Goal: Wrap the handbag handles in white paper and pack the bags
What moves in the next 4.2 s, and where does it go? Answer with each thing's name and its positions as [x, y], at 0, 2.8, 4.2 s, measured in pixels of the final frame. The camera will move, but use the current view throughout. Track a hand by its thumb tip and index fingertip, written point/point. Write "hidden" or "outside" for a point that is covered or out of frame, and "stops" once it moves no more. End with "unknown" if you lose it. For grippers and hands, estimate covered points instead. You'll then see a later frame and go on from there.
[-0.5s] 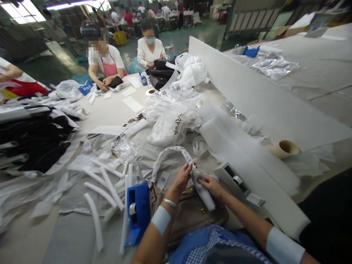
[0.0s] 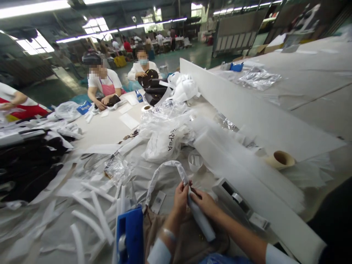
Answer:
white wrapping sheet: hidden [211, 165] [182, 190]
left hand: [190, 185]/[191, 182] [188, 189]/[189, 187] [181, 183]/[183, 182]
right hand: [190, 193]/[188, 188] [227, 165]/[227, 160] [194, 178]/[192, 175]

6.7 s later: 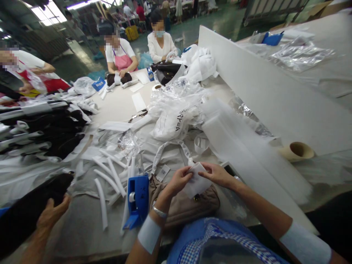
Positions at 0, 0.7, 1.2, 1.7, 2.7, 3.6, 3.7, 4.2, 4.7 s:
brown handbag: [186, 205] [184, 196] [185, 196] [182, 196] [182, 196] [180, 197] stops
white wrapping sheet: [195, 180] [204, 154] [191, 155] [187, 156] [186, 157] [182, 160] stops
left hand: [195, 174]/[197, 171] [194, 152]/[193, 157] [191, 156]/[195, 161] [189, 157]/[191, 159] [190, 159]/[190, 160] [187, 160]/[186, 160] [187, 160]/[187, 160] [185, 161]/[187, 162] [184, 161]/[187, 161]
right hand: [200, 173]/[197, 169] [209, 153]/[208, 152] [194, 156]/[194, 157] unknown

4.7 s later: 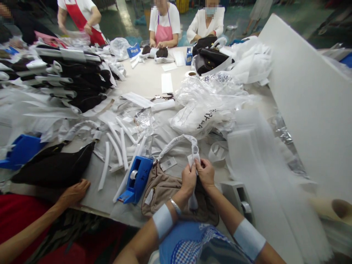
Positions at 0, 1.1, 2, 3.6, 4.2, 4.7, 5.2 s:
white wrapping sheet: [194, 161] hidden [190, 167] [191, 164] [196, 162] stops
left hand: [196, 163]/[199, 164] [206, 130]/[204, 131] [193, 165]/[188, 166] unknown
right hand: [197, 160]/[196, 162] [197, 150]/[194, 144] [192, 169]/[191, 161] [191, 166]/[189, 166] [197, 165]/[197, 164] [199, 162]/[199, 166] [257, 209]/[252, 203]

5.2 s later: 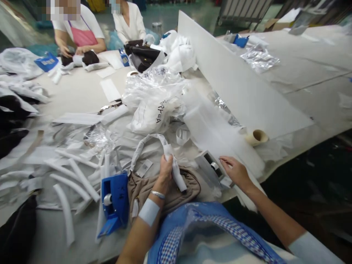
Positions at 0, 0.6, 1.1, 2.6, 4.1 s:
right hand: [219, 162]/[216, 160] [230, 177]/[227, 179] [240, 191]/[238, 194] [169, 154]/[175, 157] [176, 154]/[174, 155]

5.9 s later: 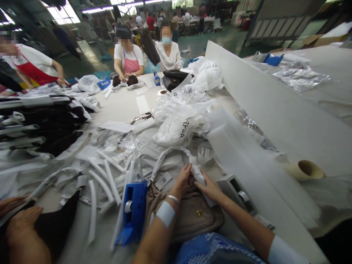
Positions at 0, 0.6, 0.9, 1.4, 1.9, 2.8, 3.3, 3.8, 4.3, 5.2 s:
brown handbag: [185, 214] [187, 211] [185, 215] [187, 217] [188, 220] [188, 210] [187, 206] [189, 214] stops
small white wrapping strip: hidden hidden hidden hidden hidden hidden [107, 171] [160, 180] stops
right hand: [197, 181]/[200, 170] [200, 178]/[199, 169] [180, 188]/[176, 184] [160, 182]/[157, 183] [164, 180]/[160, 181] [165, 188]/[162, 189] [162, 187]/[159, 188] [164, 192]/[163, 188] [163, 189]/[162, 186] [164, 182]/[162, 181]

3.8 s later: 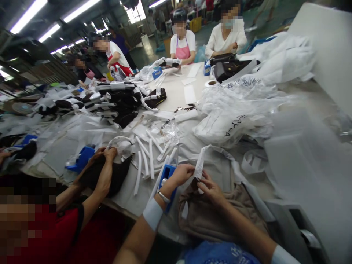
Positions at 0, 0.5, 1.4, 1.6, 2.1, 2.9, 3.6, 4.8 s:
small white wrapping strip: [195, 172] [195, 175] [196, 174] [196, 174] [193, 172] [193, 172] [197, 174] [202, 180]
right hand: [198, 184]/[195, 179] [197, 181]/[195, 178] [200, 175]/[197, 173] [200, 174]/[197, 173] [201, 174]/[197, 173] [207, 171]/[200, 171] [200, 170]/[201, 172] [201, 174]/[199, 180]

